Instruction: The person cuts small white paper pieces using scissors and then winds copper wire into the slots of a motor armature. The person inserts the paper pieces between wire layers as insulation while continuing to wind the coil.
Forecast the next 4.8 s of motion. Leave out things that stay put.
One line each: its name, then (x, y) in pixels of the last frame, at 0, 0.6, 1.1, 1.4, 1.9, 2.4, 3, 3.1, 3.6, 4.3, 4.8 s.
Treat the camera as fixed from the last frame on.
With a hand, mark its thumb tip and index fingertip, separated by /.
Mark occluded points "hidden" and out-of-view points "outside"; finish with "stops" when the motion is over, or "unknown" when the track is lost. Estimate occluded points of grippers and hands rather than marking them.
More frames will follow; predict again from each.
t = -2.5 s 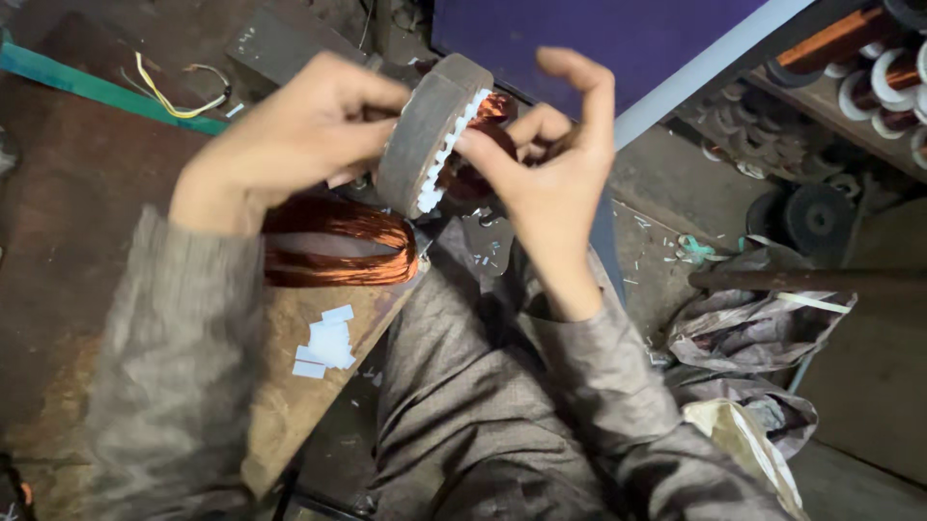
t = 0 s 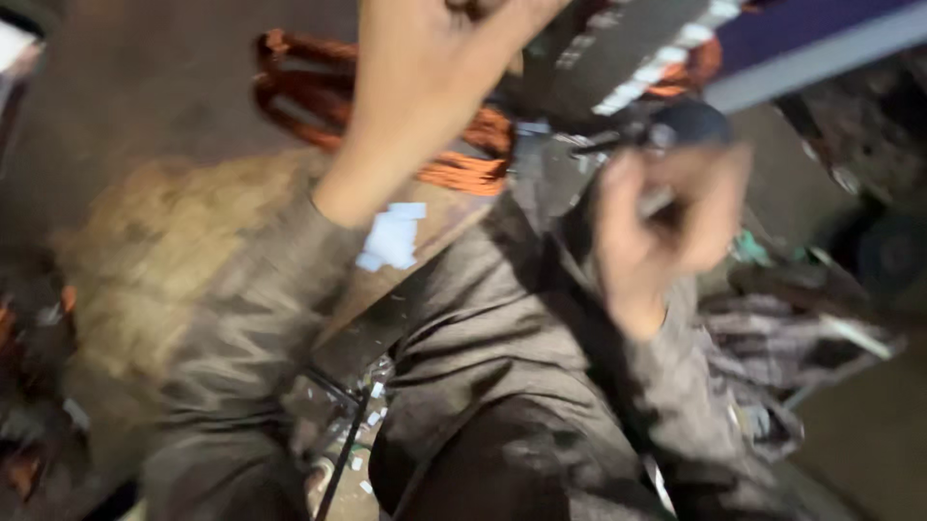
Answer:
grey motor stator with copper windings: (645, 43) (645, 43) (645, 43) (645, 43) (706, 19) outside outside outside outside outside outside
small white paper piece: hidden (485, 250) (551, 267) (750, 64) (765, 32) hidden hidden hidden hidden hidden hidden
right hand: (601, 148)/(619, 149) (493, 251)/(494, 234) (556, 263)/(563, 245) (733, 119)/(758, 119) (769, 24)/(809, 9) (761, 35)/(796, 32) (682, 86)/(730, 48) (676, 75)/(714, 42) (672, 71)/(697, 57) (668, 106)/(708, 84) (674, 100)/(706, 91)

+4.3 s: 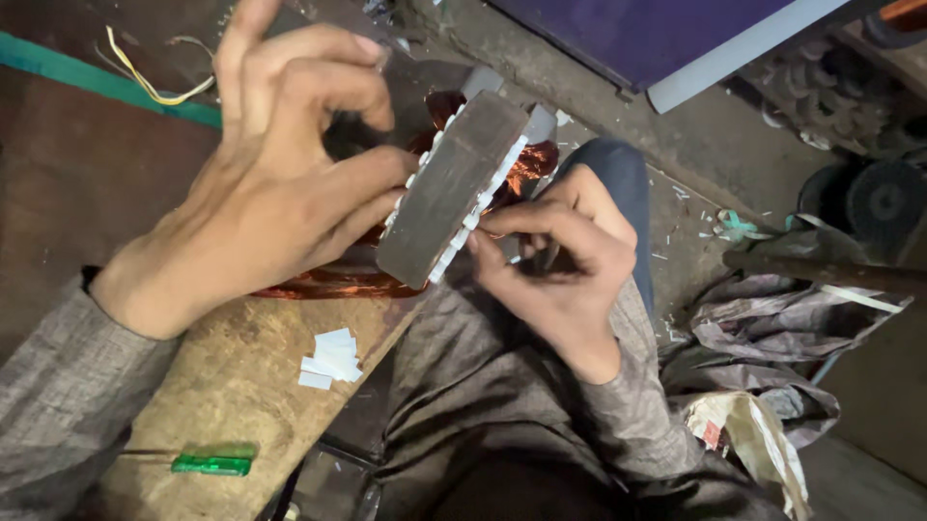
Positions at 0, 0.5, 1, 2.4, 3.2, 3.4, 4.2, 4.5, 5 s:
grey motor stator with copper windings: (455, 188) (455, 203) (475, 237) (475, 237) (474, 225) (465, 229) (473, 221) (482, 222) (480, 218)
small white paper piece: hidden hidden hidden (497, 254) (492, 294) (493, 279) (497, 260) (504, 262) hidden
left hand: (407, 207)/(392, 181) (388, 210)/(388, 178) (354, 336)/(322, 300) (462, 357)/(385, 243) (478, 321)/(430, 213) (472, 324)/(426, 212) (473, 322)/(425, 202) (480, 323)/(427, 198) (477, 329)/(416, 203)
right hand: (475, 239)/(493, 220) (473, 239)/(489, 232) (429, 364)/(424, 354) (522, 277)/(535, 263) (505, 301)/(526, 297) (506, 284)/(539, 285) (516, 270)/(533, 261) (509, 274)/(524, 253) (499, 277)/(518, 253)

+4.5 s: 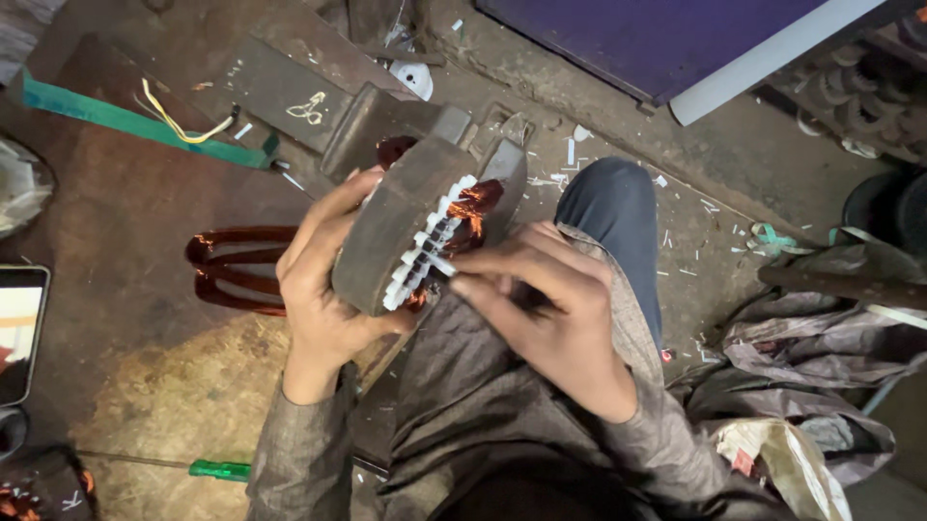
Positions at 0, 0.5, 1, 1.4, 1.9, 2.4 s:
grey motor stator with copper windings: (407, 226) (402, 222) (417, 279) (425, 205) (417, 216) (404, 284)
left hand: (418, 322)/(380, 207) (413, 328)/(368, 211) (382, 253)/(369, 230) (401, 192)/(392, 162) (396, 188)/(380, 180) (353, 225)/(348, 225)
right hand: (448, 277)/(458, 256) (437, 279)/(448, 256) (465, 329)/(478, 296) (490, 235)/(488, 218) (471, 275)/(509, 240) (448, 352)/(454, 314)

